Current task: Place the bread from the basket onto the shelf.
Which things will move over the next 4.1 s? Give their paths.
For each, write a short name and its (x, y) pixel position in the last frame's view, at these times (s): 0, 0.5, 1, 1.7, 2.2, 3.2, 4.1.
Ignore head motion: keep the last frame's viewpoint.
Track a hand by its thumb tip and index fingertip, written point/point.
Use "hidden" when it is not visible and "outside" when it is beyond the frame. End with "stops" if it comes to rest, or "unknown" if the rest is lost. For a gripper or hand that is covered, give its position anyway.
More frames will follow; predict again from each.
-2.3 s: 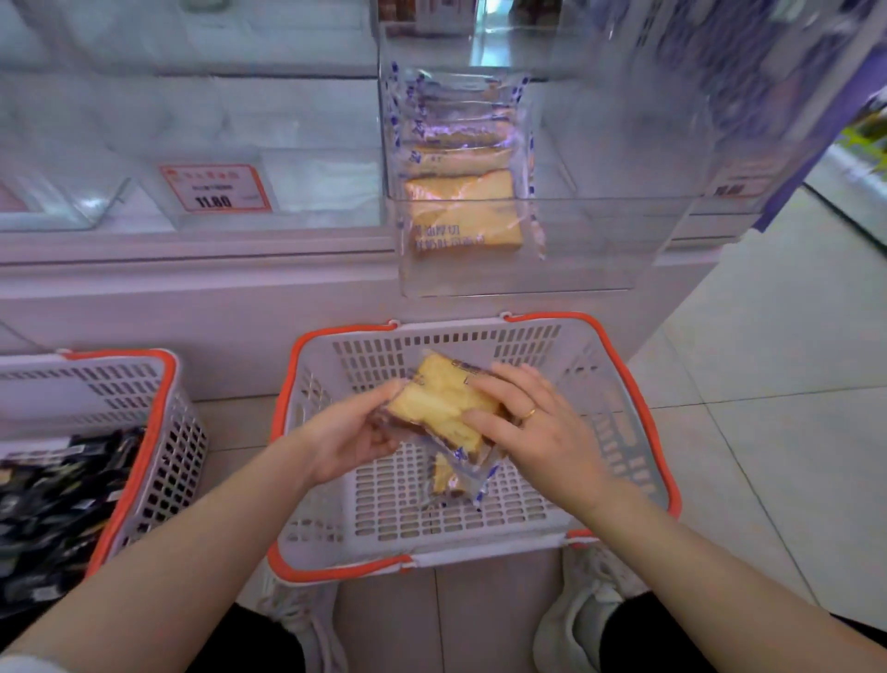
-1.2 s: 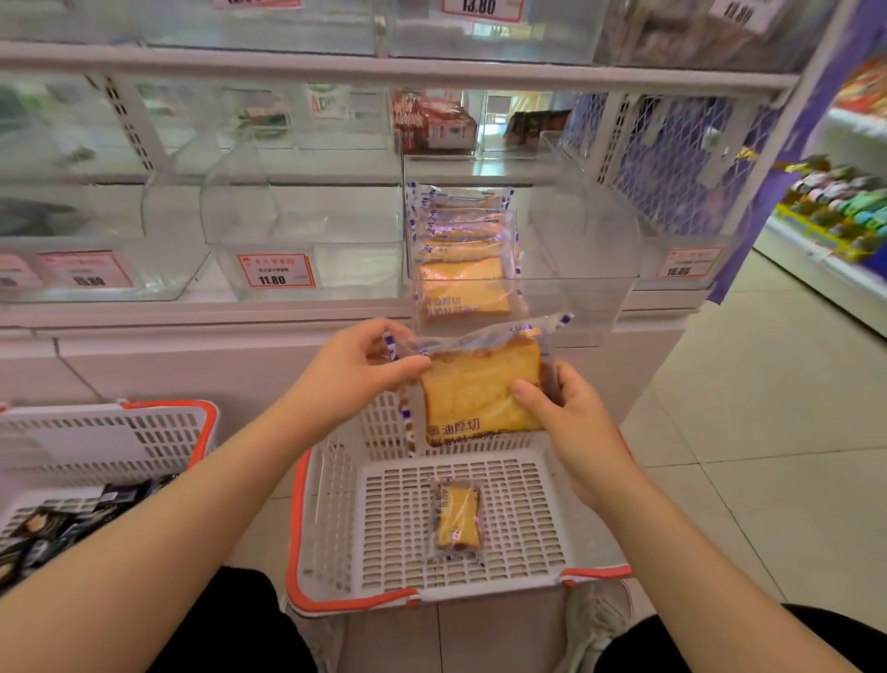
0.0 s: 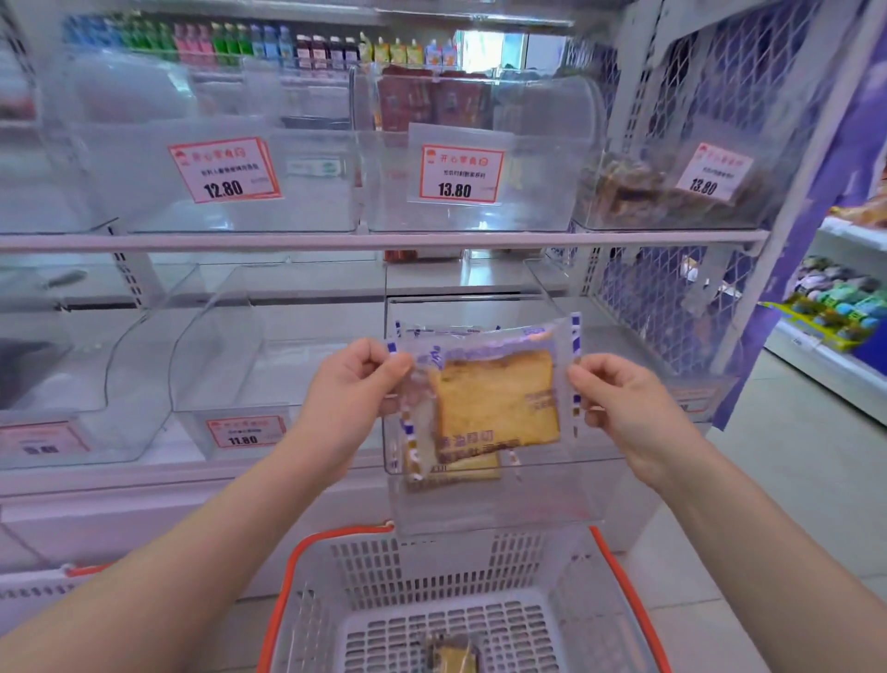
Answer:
packaged toast slice: (492, 401) (480, 423) (491, 421) (466, 461) (461, 450) stops
left hand: (404, 356)/(396, 374) (455, 361)/(435, 347) (478, 395)/(472, 360) (459, 481)/(456, 402) (439, 458)/(475, 380) (418, 657)/(414, 649) outside
right hand: (563, 370)/(566, 377) (524, 428)/(539, 413) (534, 418)/(549, 409) (502, 493)/(484, 476) (483, 477)/(482, 462) outside outside

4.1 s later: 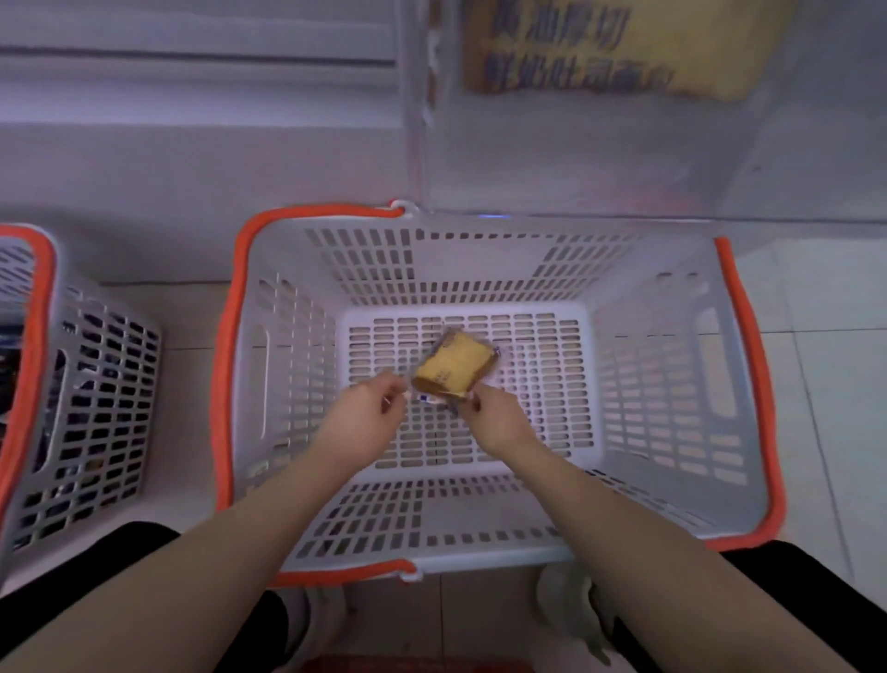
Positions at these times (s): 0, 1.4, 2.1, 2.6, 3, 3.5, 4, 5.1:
packaged toast slice: (453, 365) (629, 544) hidden hidden outside (615, 68) (648, 15) outside
clear plastic bin: (638, 111) (638, 111) (638, 111) (638, 111) (638, 111) (638, 111) (638, 111) outside
left hand: (399, 389)/(405, 383) (440, 550)/(478, 577) unknown
right hand: (461, 399)/(469, 418) (705, 624)/(787, 601) unknown

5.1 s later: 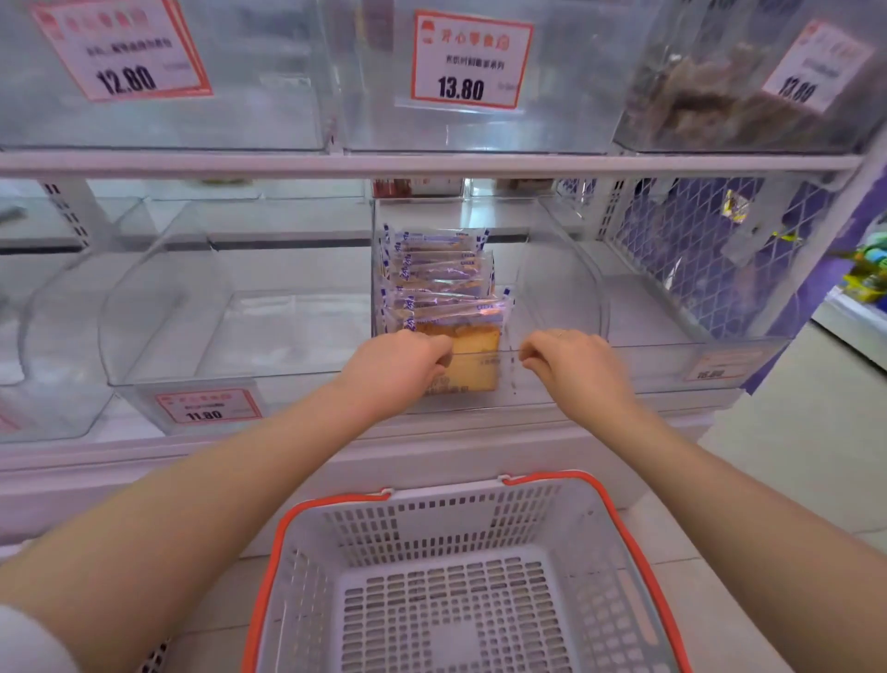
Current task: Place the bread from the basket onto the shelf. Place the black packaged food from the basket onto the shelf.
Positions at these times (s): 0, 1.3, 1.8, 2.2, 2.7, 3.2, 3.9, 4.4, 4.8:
white basket with orange handles: (457, 590) (457, 590) (457, 590) (457, 590) (457, 590) (457, 590) (588, 611) (737, 615) (695, 651)
left hand: (442, 356)/(442, 357) (402, 276)/(405, 283) (427, 302)/(419, 299) (403, 301)/(401, 303) (398, 286)/(402, 289) (305, 592)/(308, 554) (398, 650)/(419, 633) (505, 652)/(524, 637) outside/(406, 665)
right hand: (524, 350)/(521, 350) (486, 282)/(486, 284) (509, 299)/(498, 298) (505, 294)/(496, 292) (511, 298)/(503, 299) (412, 599)/(408, 598) outside/(397, 668) outside/(629, 660) (513, 617)/(516, 579)

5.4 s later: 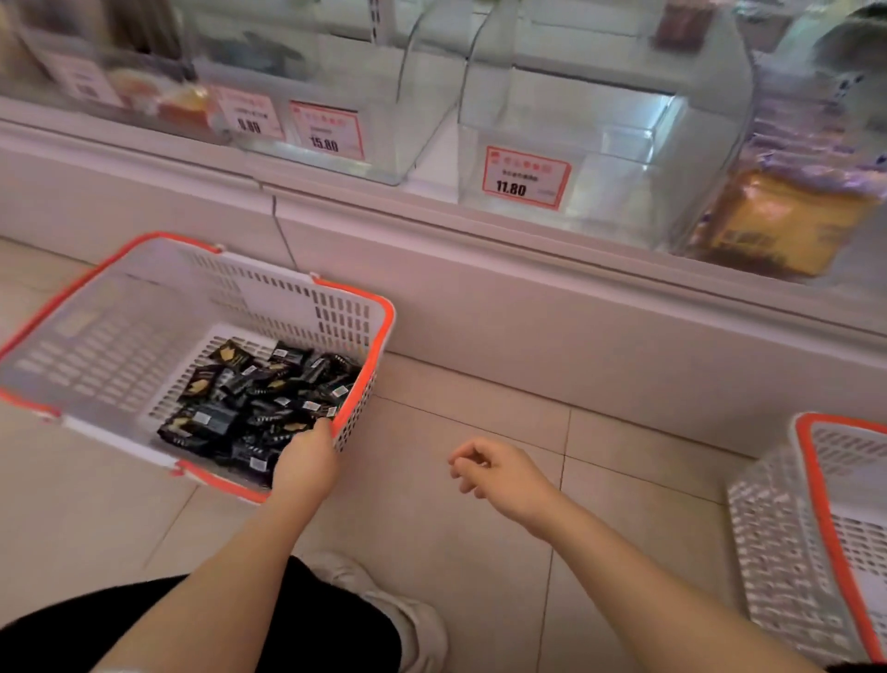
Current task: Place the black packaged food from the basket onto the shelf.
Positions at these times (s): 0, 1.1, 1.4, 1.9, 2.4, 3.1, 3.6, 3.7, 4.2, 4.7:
white basket with orange handles: (208, 368) (521, 460) (530, 465) (570, 469) (578, 465) stops
clear bin with 11.80 price tag: (596, 132) (596, 132) (596, 132) (596, 132) (596, 132) (593, 109) (582, 181) (577, 184) (555, 215) (555, 215)
left hand: (321, 448)/(320, 437) (543, 537)/(547, 539) (445, 583)/(455, 560) (497, 586)/(491, 560) (578, 232)/(594, 207) (603, 119)/(581, 111) (587, 225)/(567, 208) (588, 215)/(582, 189) (607, 431)/(607, 419) (572, 539)/(569, 531)
right hand: (457, 462)/(447, 463) (651, 518)/(666, 480) (530, 596)/(526, 575) (586, 603)/(593, 595) (659, 259)/(638, 245) (657, 135)/(651, 138) (677, 222)/(669, 213) (684, 226)/(669, 215) (692, 458)/(685, 463) (637, 567)/(621, 540)

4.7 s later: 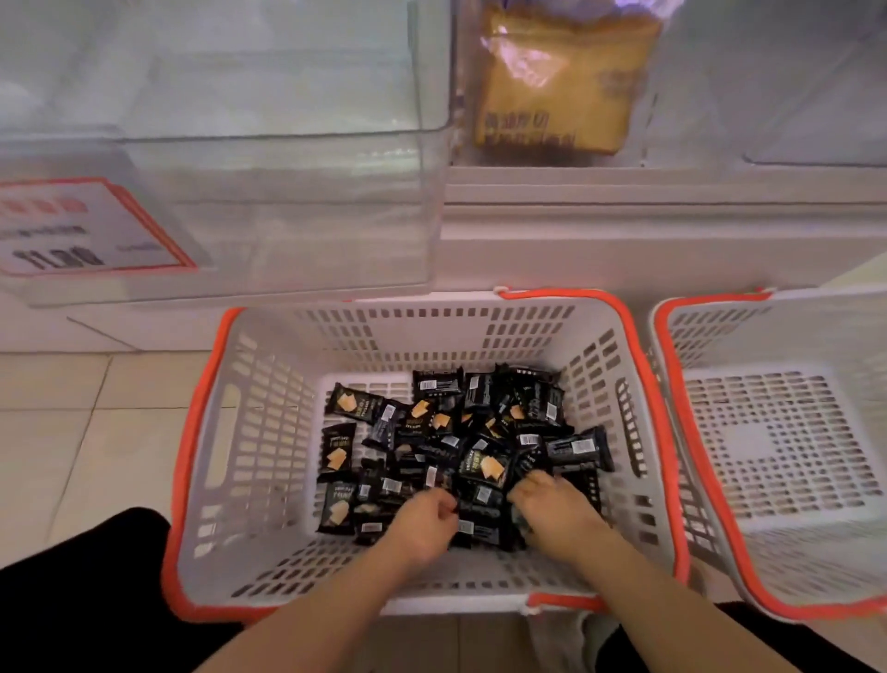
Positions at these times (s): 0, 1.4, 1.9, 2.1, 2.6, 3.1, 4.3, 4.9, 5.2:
bunch of black cake packets: hidden (385, 464) (425, 520) (411, 501) (401, 478) (422, 471) (378, 480) (397, 462) (325, 507)
left hand: (453, 513)/(455, 500) (387, 455)/(383, 435) (447, 520)/(443, 502) (421, 499)/(413, 472) (413, 486)/(392, 448) (424, 468)/(407, 427) (380, 480)/(366, 456) (408, 508)/(397, 432) outside/(321, 517)
right hand: (526, 515)/(511, 488) (463, 508)/(443, 468) (440, 499)/(448, 453) (521, 457)/(523, 423) (539, 477)/(532, 449) (469, 507)/(469, 495) (499, 469)/(499, 435) (466, 475)/(457, 438) (431, 543)/(455, 417)

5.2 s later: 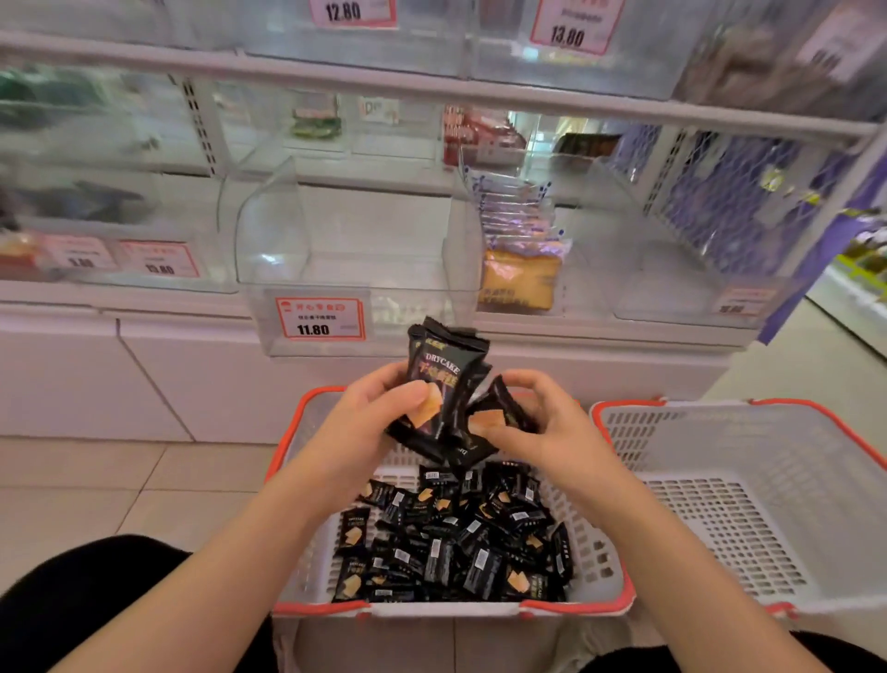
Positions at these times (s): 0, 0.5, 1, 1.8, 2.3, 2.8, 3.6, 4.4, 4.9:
bunch of black cake packets: (446, 393) (395, 304) (315, 274) (353, 226) (382, 272) (359, 268) (329, 246) (325, 244) hidden
left hand: (434, 401)/(452, 384) (351, 255)/(391, 265) (257, 209)/(247, 243) (290, 162)/(310, 172) (274, 207)/(268, 174) (272, 208)/(265, 173) (268, 190)/(271, 173) (433, 546)/(426, 547) (432, 563)/(428, 547)
right hand: (476, 428)/(485, 380) (421, 254)/(419, 252) (389, 297)/(373, 273) (290, 166)/(295, 168) (329, 240)/(342, 242) (305, 261)/(306, 234) (338, 238)/(335, 232) (522, 547)/(528, 552) (519, 576)/(519, 565)

